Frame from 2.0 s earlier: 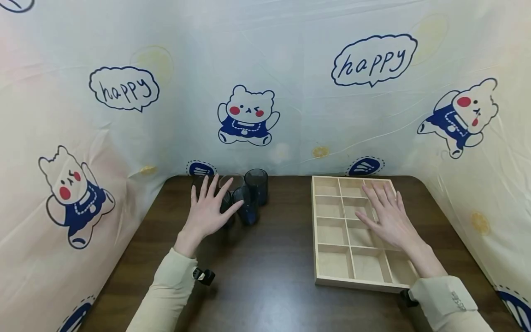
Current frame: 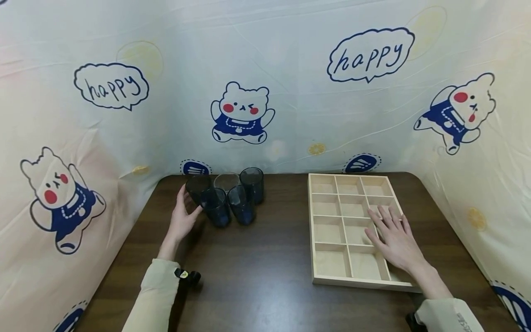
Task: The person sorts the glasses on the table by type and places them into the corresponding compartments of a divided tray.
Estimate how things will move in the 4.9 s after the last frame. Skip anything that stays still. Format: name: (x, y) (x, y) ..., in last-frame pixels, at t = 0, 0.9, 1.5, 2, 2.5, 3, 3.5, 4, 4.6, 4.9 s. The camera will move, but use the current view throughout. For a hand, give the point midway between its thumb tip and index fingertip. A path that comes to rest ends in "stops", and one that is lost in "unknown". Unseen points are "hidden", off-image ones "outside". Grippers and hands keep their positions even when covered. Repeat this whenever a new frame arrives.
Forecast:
dark blue-grey glass: (198, 189) (200, 190) (190, 192) (183, 192) (169, 180) (177, 173) (196, 172) (214, 173) (238, 171) (255, 173)
left hand: (185, 194) (192, 191) (182, 190) (175, 187) (160, 176) (167, 167) (185, 167) (204, 167) (231, 165) (247, 166)

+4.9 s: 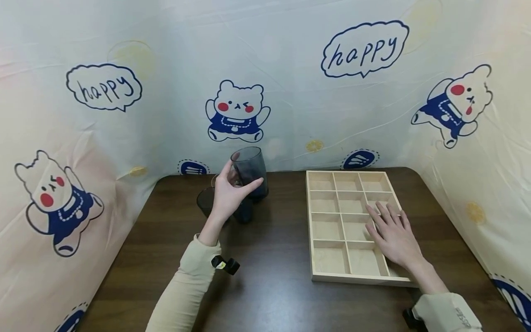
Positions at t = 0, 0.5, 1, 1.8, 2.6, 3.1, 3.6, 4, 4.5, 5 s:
dark blue-grey glass: (251, 172) (273, 174) (289, 176) (310, 173) (319, 169) (323, 169) (324, 171) stops
left hand: (243, 165) (264, 167) (281, 169) (302, 166) (311, 164) (317, 166) (316, 170) stops

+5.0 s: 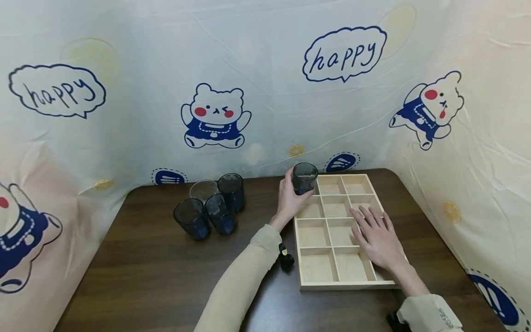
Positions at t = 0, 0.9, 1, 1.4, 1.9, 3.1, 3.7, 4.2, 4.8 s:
left hand: (297, 178) (289, 185) (290, 186) (284, 192) (265, 196) (186, 201) (179, 201) (177, 211) (185, 218)

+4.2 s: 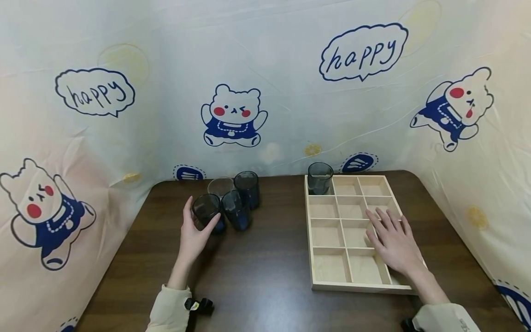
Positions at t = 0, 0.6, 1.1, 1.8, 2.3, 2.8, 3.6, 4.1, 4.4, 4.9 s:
dark blue-grey glass: (210, 212) (209, 213) (208, 213) (207, 209) (208, 204) (219, 200) (250, 203) (273, 202) (281, 201) (291, 199)
left hand: (196, 206) (202, 212) (203, 211) (198, 205) (200, 199) (210, 196) (243, 197) (265, 196) (273, 194) (282, 192)

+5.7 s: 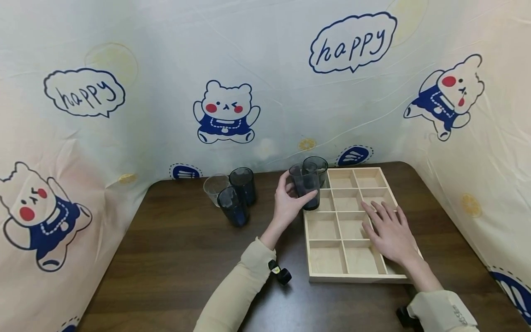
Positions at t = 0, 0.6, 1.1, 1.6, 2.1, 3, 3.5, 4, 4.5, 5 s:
dark blue-grey glass: (306, 187) (313, 187) (316, 190) stops
left hand: (295, 180) (304, 183) (308, 188) (310, 193) (308, 194) (280, 188) (259, 195) (220, 197) (207, 205) (215, 206)

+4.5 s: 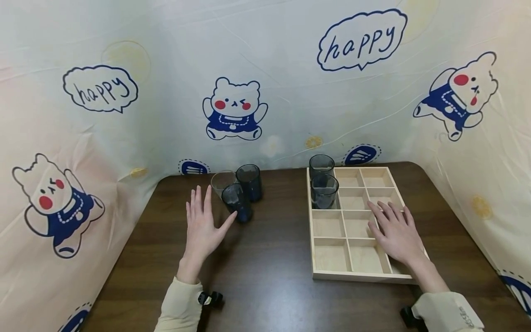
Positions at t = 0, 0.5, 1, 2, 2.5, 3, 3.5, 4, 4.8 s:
dark blue-grey glass: (237, 202) (237, 202) (235, 201) (236, 201) (236, 203) (240, 204) (247, 207) (260, 208) (287, 206)
left hand: (214, 201) (221, 201) (228, 199) (229, 199) (230, 198) (234, 198) (240, 198) (253, 198) (280, 199)

